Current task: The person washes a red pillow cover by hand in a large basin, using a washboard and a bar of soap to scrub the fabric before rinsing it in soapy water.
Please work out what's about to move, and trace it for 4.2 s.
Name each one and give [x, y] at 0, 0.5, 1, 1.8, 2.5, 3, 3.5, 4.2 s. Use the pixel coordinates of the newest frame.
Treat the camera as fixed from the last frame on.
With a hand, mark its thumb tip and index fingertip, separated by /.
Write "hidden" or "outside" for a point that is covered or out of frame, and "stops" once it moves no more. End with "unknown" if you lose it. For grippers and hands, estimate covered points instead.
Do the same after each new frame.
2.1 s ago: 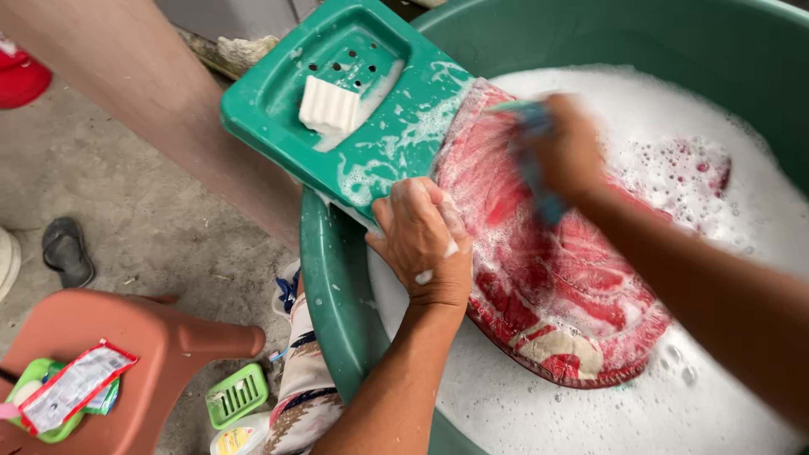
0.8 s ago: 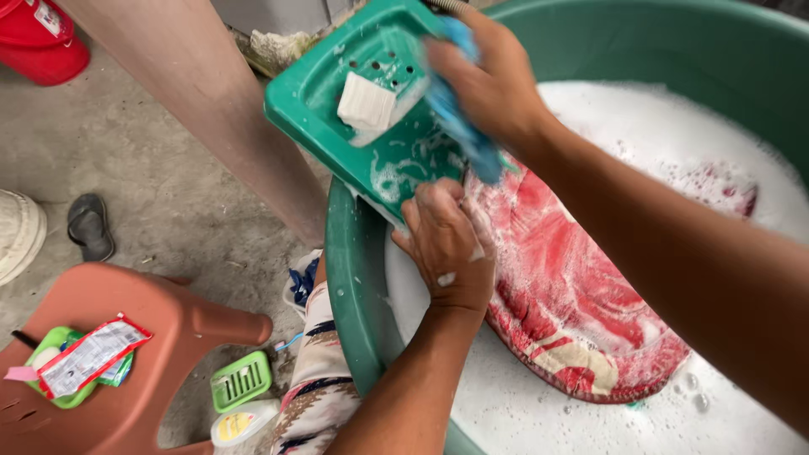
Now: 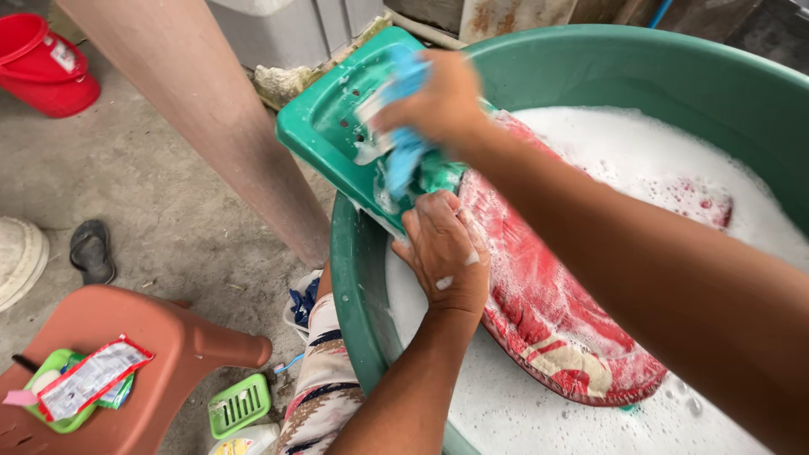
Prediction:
red pillow cover with hearts: [556, 291] [586, 288] [575, 291] [571, 292] [625, 269] [627, 269] [566, 276] [634, 270]
white bar of soap: [372, 111] hidden hidden [431, 91] [407, 115] stops
blue and green scrubbing cloth: [407, 136] [517, 200] [510, 202] [455, 136] [520, 244] [536, 228] [557, 225] [525, 246]
green plastic washboard: [373, 139] [373, 139] [373, 139] [373, 139] [373, 139] [373, 139] [390, 139] [381, 152]
left hand: [466, 215]/[454, 199] [466, 217]/[454, 200] [467, 215]/[454, 199] [469, 227]/[452, 196] [470, 219]/[462, 203] [471, 227]/[463, 208] [466, 242]/[470, 223] [447, 260]/[479, 240]
right hand: [380, 125]/[398, 85] [496, 164]/[516, 161] [493, 166]/[511, 165] [439, 95]/[445, 102] [503, 235]/[537, 222] [530, 212]/[551, 202] [556, 207]/[568, 207] [516, 237]/[535, 223]

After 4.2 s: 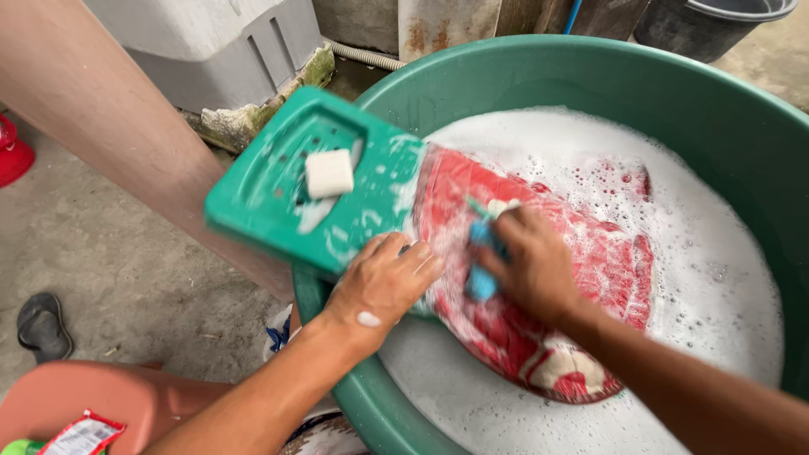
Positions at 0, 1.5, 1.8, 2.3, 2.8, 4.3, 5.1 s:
red pillow cover with hearts: [575, 265] [554, 244] [537, 256] [539, 268] [538, 277] [542, 274] [546, 264]
blue and green scrubbing cloth: [482, 257] [450, 237] [577, 207] [612, 241] [677, 277] [489, 171] [545, 194]
green plastic washboard: [329, 192] [350, 179] stops
left hand: [410, 282]/[435, 258] [422, 286]/[442, 275] [418, 285]/[446, 271] [408, 290]/[437, 281] [409, 287]/[437, 272] [418, 292]/[441, 281] [429, 282]/[451, 267]
right hand: [472, 250]/[488, 234] [455, 236]/[464, 228] [558, 198]/[567, 189] [615, 217]/[631, 217] [680, 234]/[671, 244] [473, 156]/[486, 148] [541, 171]/[548, 175]

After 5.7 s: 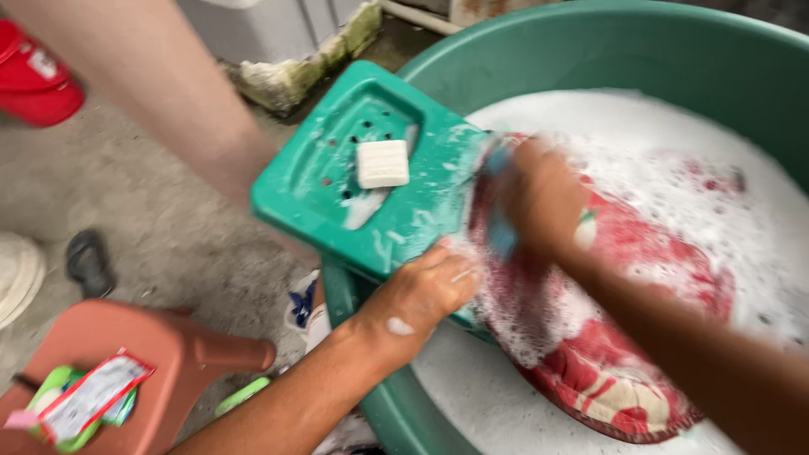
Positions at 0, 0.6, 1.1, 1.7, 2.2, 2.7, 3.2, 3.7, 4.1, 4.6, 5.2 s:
red pillow cover with hearts: [600, 297] [611, 276] [583, 267] [604, 262] [613, 267] [617, 267] [611, 274] [610, 265] [621, 272] [610, 265] [599, 291]
blue and green scrubbing cloth: [499, 202] [503, 236] [644, 244] [500, 240] [494, 264] [473, 203] [484, 272] [492, 294] [519, 292] [495, 260] [519, 208]
left hand: [452, 295]/[470, 285] [446, 296]/[462, 287] [443, 290]/[469, 269] [451, 289]/[471, 276] [456, 287]/[465, 281] [449, 288]/[467, 279] [449, 290]/[466, 281] [445, 285]/[459, 280] [454, 281]/[474, 272] [451, 283]/[474, 270] [454, 285]/[483, 270]
right hand: [504, 181]/[511, 168] [494, 209]/[501, 175] [638, 213]/[636, 229] [480, 207]/[491, 192] [479, 253]/[491, 228] [495, 174]/[509, 155] [507, 240]/[515, 231] [498, 291]/[511, 260] [553, 271]/[554, 233] [536, 224]/[541, 209] [524, 184]/[531, 172]

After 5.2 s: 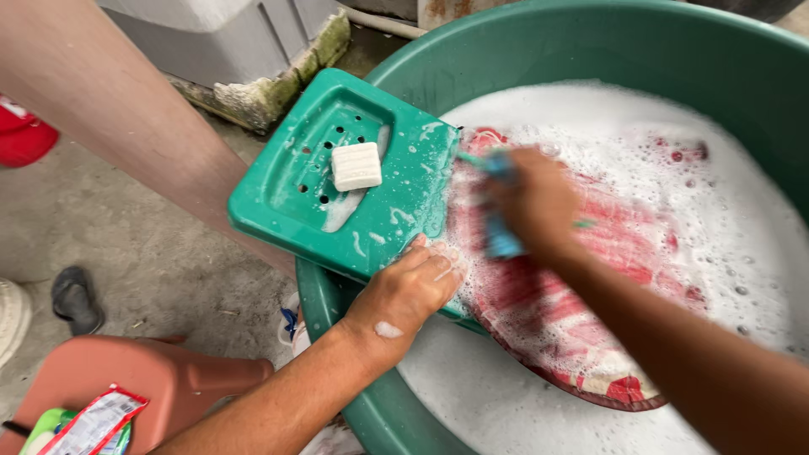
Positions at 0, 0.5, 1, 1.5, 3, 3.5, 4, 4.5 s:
red pillow cover with hearts: [575, 284] [577, 265] [578, 260] [584, 269] [574, 279] [576, 276] [569, 273] [550, 265]
blue and green scrubbing cloth: [498, 209] [474, 266] [488, 263] [498, 264] [509, 160] [588, 190] [607, 224] [565, 253]
left hand: [435, 291]/[462, 273] [435, 293]/[446, 289] [427, 296]/[441, 296] [430, 298]/[443, 296] [437, 300]/[461, 285] [440, 327]/[467, 283] [448, 328]/[464, 280] [446, 321]/[462, 277]
right hand: [500, 184]/[507, 172] [460, 246]/[468, 226] [472, 241]/[481, 226] [476, 236]/[482, 215] [492, 132]/[507, 116] [572, 160]/[583, 156] [600, 198]/[609, 196] [554, 227]/[571, 211]

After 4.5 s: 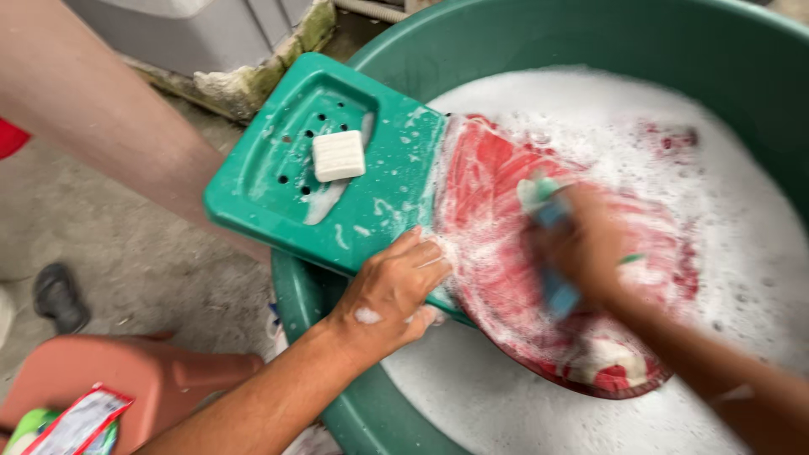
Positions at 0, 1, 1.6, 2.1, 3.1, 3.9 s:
red pillow cover with hearts: [537, 259] [566, 283] [568, 252] [589, 251] [531, 264] [500, 256]
blue and green scrubbing cloth: [552, 246] [487, 181] [693, 225] [801, 224] [678, 322] [682, 265]
green plastic washboard: [335, 176] [335, 176] [335, 176] [335, 176] [335, 176] [281, 175]
left hand: [434, 317]/[449, 272] [443, 316]/[462, 272] [459, 285]/[456, 247] [463, 206]/[462, 192] [410, 294]/[338, 257] [395, 273]/[367, 261]
right hand: [541, 221]/[558, 204] [469, 164]/[483, 139] [668, 192]/[685, 190] [760, 171]/[752, 185] [678, 282]/[668, 299] [689, 209]/[667, 216]

